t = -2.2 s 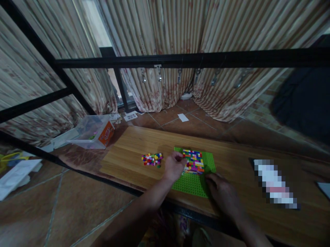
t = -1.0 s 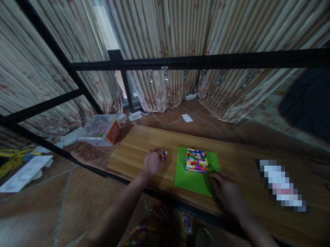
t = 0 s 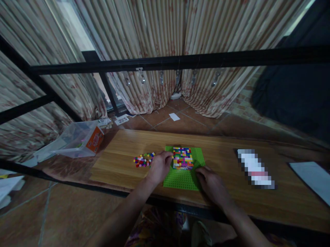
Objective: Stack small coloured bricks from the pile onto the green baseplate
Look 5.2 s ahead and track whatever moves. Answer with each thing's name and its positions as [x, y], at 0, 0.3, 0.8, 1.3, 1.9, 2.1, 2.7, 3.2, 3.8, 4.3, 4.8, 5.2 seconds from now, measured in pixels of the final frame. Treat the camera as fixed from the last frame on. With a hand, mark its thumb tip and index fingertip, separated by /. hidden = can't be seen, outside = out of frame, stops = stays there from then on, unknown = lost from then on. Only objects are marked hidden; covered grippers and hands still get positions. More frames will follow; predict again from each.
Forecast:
small light green brick: hidden hidden hidden hidden hidden hidden [167, 161] [177, 159] hidden hidden hidden hidden
left hand: [170, 158]/[175, 157] [174, 159]/[176, 157] [180, 157]/[177, 156] [175, 151]/[175, 151] [148, 159]/[151, 157] [144, 157]/[147, 155] [167, 162]/[170, 162] [176, 160]/[179, 161] [177, 160]/[178, 161] [175, 159]/[176, 159] [175, 167]/[179, 158] [172, 168]/[178, 158]

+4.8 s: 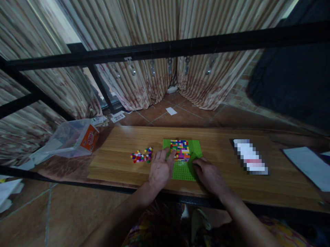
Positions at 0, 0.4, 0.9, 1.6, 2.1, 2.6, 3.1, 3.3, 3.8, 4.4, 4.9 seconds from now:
small orange brick: hidden hidden hidden hidden hidden hidden [143, 159] [147, 159] [172, 156] hidden hidden
left hand: [172, 161]/[176, 152] [169, 162]/[175, 152] [154, 163]/[157, 153] [144, 159]/[147, 157] [144, 157]/[147, 154] [147, 157]/[150, 156] [146, 157]/[148, 155] [152, 157]/[154, 157] [172, 156]/[176, 156] [173, 155]/[176, 151] [173, 155]/[175, 156]

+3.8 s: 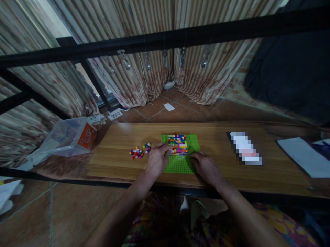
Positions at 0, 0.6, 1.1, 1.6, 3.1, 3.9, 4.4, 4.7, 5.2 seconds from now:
left hand: [170, 151]/[174, 150] [171, 149]/[174, 146] [171, 150]/[173, 151] [172, 150]/[175, 151] [172, 152]/[175, 153] [140, 160]/[140, 158] [143, 156]/[145, 157] [155, 156]/[158, 155] [174, 152]/[176, 152]

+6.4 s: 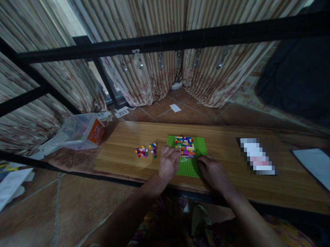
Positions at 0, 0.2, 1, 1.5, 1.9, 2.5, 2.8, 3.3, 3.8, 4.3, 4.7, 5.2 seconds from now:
left hand: [180, 154]/[183, 157] [180, 155]/[184, 157] [153, 160]/[156, 156] [162, 156]/[165, 156] [176, 152]/[180, 151] [175, 153]/[180, 149] [176, 153]/[181, 153] [177, 153]/[181, 154] [171, 156]/[176, 152] [151, 153]/[154, 152] [152, 153]/[154, 153] [174, 154]/[176, 153]

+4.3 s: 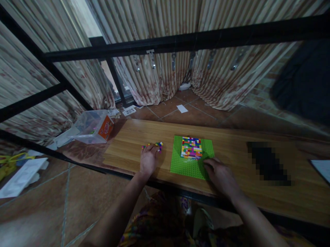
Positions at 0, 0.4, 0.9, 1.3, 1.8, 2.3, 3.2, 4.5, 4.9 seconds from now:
left hand: [157, 152]/[161, 150] [158, 151]/[160, 151] [181, 154]/[183, 153] [185, 153]/[186, 153] [184, 155]/[185, 154] [184, 159]/[185, 154] [163, 153]/[164, 153] [187, 149]/[183, 147] [188, 149]/[183, 147]

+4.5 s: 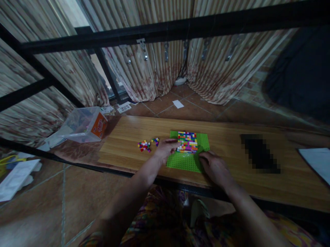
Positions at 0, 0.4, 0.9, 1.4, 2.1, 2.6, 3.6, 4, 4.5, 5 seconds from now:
small purple brick: hidden hidden hidden [156, 144] [175, 147] [178, 146] hidden hidden hidden hidden
small magenta brick: hidden hidden hidden hidden hidden hidden hidden hidden [163, 140] [183, 133]
left hand: [183, 144]/[179, 142] [183, 144]/[178, 143] [161, 140]/[159, 141] [158, 145]/[157, 145] [175, 148]/[177, 144] [177, 147]/[178, 144] [170, 150]/[173, 143] [156, 144]/[159, 144] [163, 140]/[165, 140] [183, 130]/[187, 132]

